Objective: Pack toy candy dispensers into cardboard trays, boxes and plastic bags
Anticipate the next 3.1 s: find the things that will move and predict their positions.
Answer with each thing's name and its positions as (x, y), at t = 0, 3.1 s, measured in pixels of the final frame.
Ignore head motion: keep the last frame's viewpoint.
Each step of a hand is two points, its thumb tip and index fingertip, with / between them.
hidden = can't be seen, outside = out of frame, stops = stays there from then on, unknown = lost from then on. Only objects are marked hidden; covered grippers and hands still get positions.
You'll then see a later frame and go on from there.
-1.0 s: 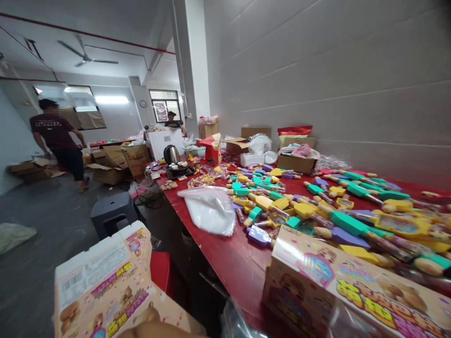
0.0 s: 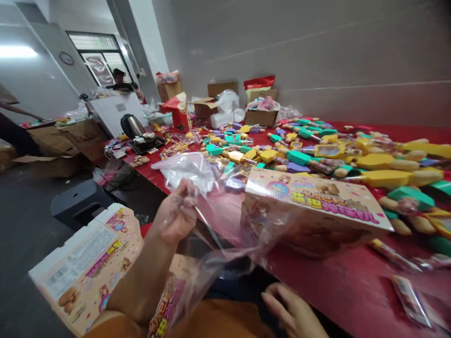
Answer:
clear plastic bag: (222, 244) (202, 235)
left hand: (188, 186)/(189, 189) (215, 262)/(225, 251)

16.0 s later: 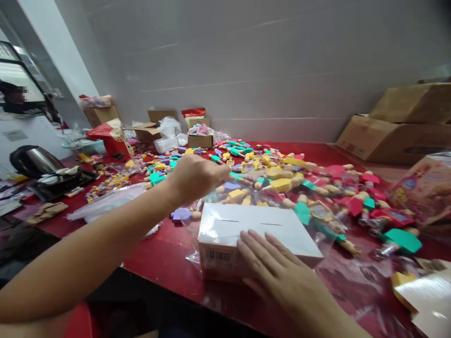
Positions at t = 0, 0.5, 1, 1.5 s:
pink printed candy box: (254, 242) (251, 240) (251, 233) (251, 233)
clear plastic bag: (257, 202) (255, 235) (251, 226) (251, 229)
left hand: (231, 176)/(214, 178) (234, 266)/(237, 265) (236, 256)/(237, 256) (236, 252)/(236, 256)
right hand: (256, 274)/(240, 251) (262, 264)/(258, 231) (313, 202)/(319, 213) (332, 256)/(330, 262)

